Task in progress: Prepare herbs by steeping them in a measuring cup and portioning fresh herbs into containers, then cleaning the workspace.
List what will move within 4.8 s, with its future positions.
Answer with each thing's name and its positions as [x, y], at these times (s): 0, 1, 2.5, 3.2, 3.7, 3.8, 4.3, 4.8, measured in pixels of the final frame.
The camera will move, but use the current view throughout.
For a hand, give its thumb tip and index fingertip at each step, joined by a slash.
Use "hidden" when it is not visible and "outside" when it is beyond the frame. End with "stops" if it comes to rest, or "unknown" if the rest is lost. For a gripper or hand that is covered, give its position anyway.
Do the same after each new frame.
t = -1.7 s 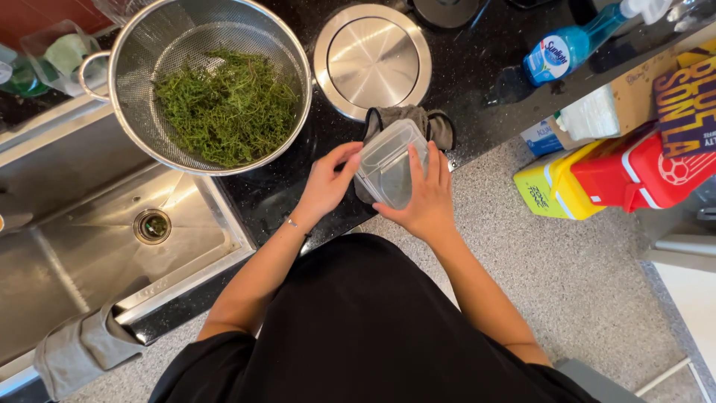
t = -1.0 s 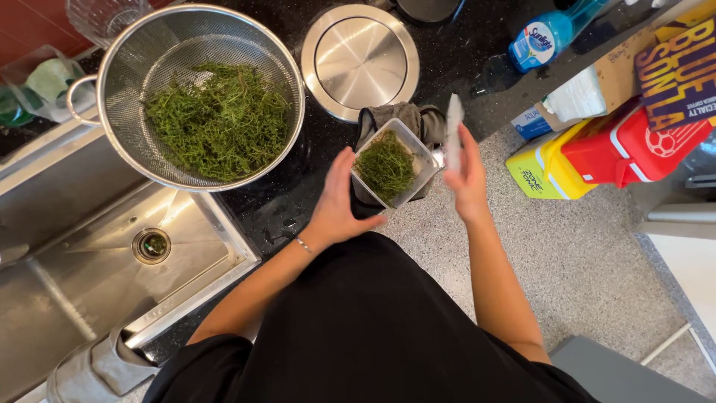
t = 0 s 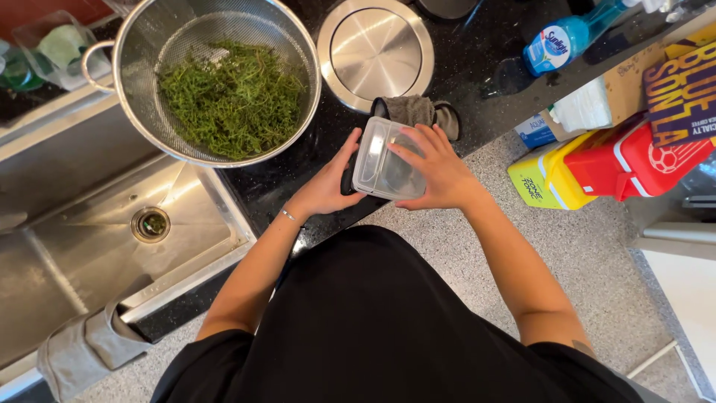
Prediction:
clear plastic container of herbs: [389, 161] [379, 161] [390, 154] [395, 150] [393, 147] stops
clear plastic container lid: [390, 158] [379, 157] [390, 152] [395, 148] [394, 144] stops
left hand: [366, 197]/[359, 128] [359, 134]/[356, 122] [386, 147]/[370, 106] [365, 187]/[378, 157] [375, 190]/[356, 121] [374, 190]/[357, 122] [370, 187]/[366, 127] [378, 144]/[375, 109]
right hand: [400, 210]/[389, 147] [387, 207]/[374, 155] [407, 154]/[417, 118] [378, 194]/[384, 139] [390, 192]/[386, 120] [394, 191]/[389, 119] [392, 192]/[384, 127] [390, 190]/[383, 126]

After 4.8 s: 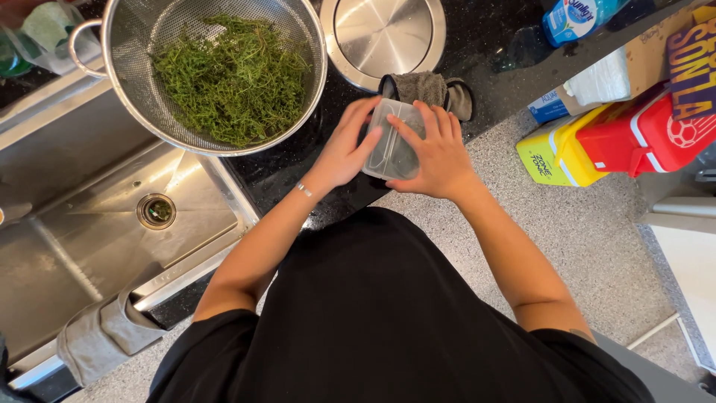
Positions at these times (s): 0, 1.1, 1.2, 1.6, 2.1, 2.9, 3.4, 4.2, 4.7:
clear plastic container of herbs: [394, 141] [365, 157] [356, 159] [344, 176] [330, 173] [332, 182] [339, 170] [336, 169] [262, 198]
clear plastic container lid: [395, 139] [363, 186] [356, 192] [353, 217] [334, 187] [313, 142] [322, 128] [321, 127] [232, 172]
left hand: [382, 138]/[381, 101] [331, 169]/[325, 150] [325, 184]/[314, 159] [320, 220]/[318, 164] [302, 185]/[285, 140] [331, 253]/[253, 149] [334, 218]/[275, 141] [339, 214]/[283, 146] [283, 241]/[209, 208]
right hand: [391, 187]/[389, 120] [385, 190]/[403, 120] [383, 195]/[396, 123] [393, 221]/[388, 151] [388, 164]/[357, 97] [373, 188]/[357, 105] [379, 203]/[363, 107] [368, 200]/[350, 125] [368, 180]/[344, 148]

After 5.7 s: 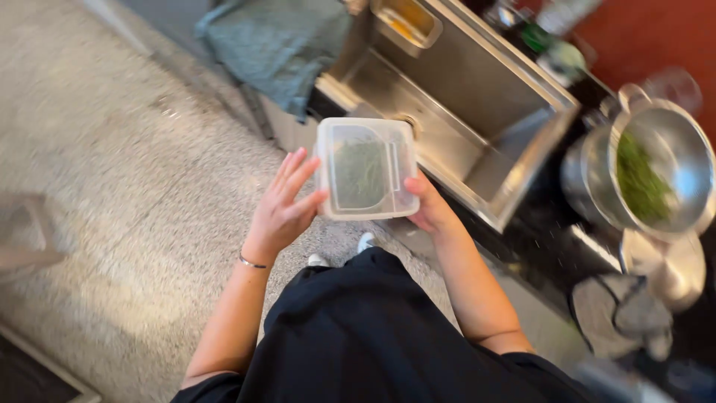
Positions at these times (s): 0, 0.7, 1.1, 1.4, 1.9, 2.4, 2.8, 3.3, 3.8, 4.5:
clear plastic container of herbs: [367, 170] [208, 54] [104, 86] [2, 85] outside outside outside outside hidden hidden
clear plastic container lid: [367, 168] [207, 50] [100, 83] outside outside outside outside outside hidden hidden
left hand: [313, 196]/[323, 183] [172, 67]/[157, 58] [77, 113]/[65, 117] outside outside outside outside outside outside outside
right hand: [412, 181]/[386, 151] [246, 65]/[241, 48] [139, 72]/[122, 68] [23, 61]/[40, 90] outside outside outside outside outside outside

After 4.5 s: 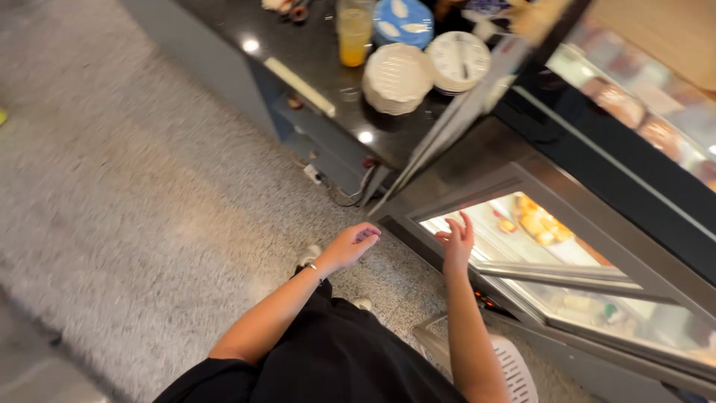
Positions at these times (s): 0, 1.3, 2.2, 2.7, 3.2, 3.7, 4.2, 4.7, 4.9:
left hand: [380, 238]/[383, 234] outside outside outside outside outside outside outside outside
right hand: [455, 222]/[463, 211] [18, 126]/[27, 138] outside outside outside outside outside outside outside

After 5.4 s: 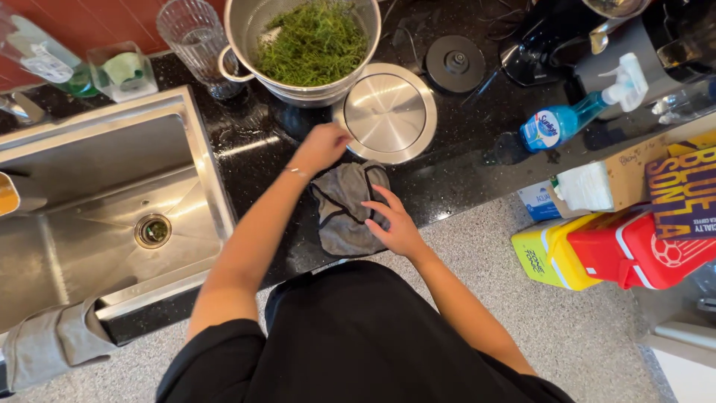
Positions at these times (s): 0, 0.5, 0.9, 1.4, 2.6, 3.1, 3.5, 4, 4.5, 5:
gray cloth with black trim: [350, 207] [344, 215] [354, 213] [348, 218] [428, 152] [360, 117] [313, 201] [333, 236] [274, 296] [205, 338]
round steel swing bin lid: [385, 112] [383, 107] [435, 54] stops
left hand: [347, 141]/[348, 138] [373, 147]/[363, 147] [372, 138]/[368, 145] [366, 172]/[363, 156] [201, 200]/[225, 178] [211, 204]/[222, 187] [284, 243]/[254, 201] [298, 272]/[285, 258] [268, 293]/[260, 283] [211, 342]/[196, 336]
right hand: [367, 225]/[363, 205] [349, 227]/[346, 210] [344, 226]/[339, 209] [336, 239]/[333, 207] [409, 181]/[397, 157] [349, 135]/[340, 114] [363, 168]/[339, 167] [332, 190]/[322, 195] [274, 270]/[273, 275] [243, 311]/[237, 305]

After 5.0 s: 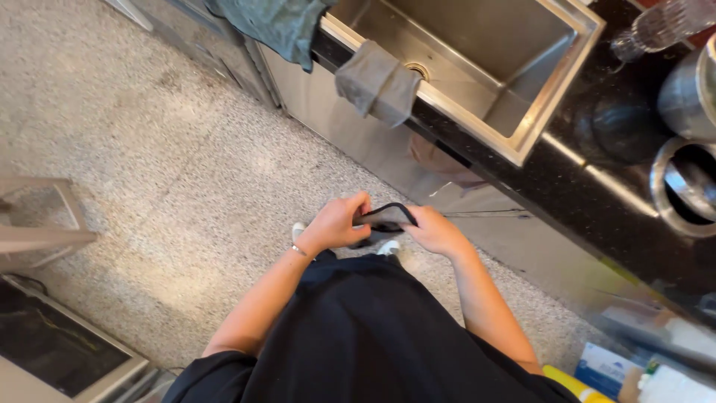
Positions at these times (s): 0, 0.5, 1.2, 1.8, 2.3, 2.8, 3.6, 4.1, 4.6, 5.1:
gray cloth with black trim: [383, 222] [373, 200] [391, 221] [476, 208] [500, 166] [539, 191] [581, 226] hidden hidden hidden
left hand: [370, 226]/[366, 211] [371, 203]/[370, 200] [394, 209]/[400, 211] [443, 150]/[448, 143] [485, 171]/[497, 135] [558, 203]/[566, 180] [681, 339]/[677, 331] outside outside outside
right hand: [398, 226]/[392, 217] [401, 206]/[403, 189] [397, 242]/[407, 217] [525, 222]/[536, 223] [482, 180]/[508, 156] [555, 247]/[557, 244] [663, 377]/[666, 373] outside outside outside

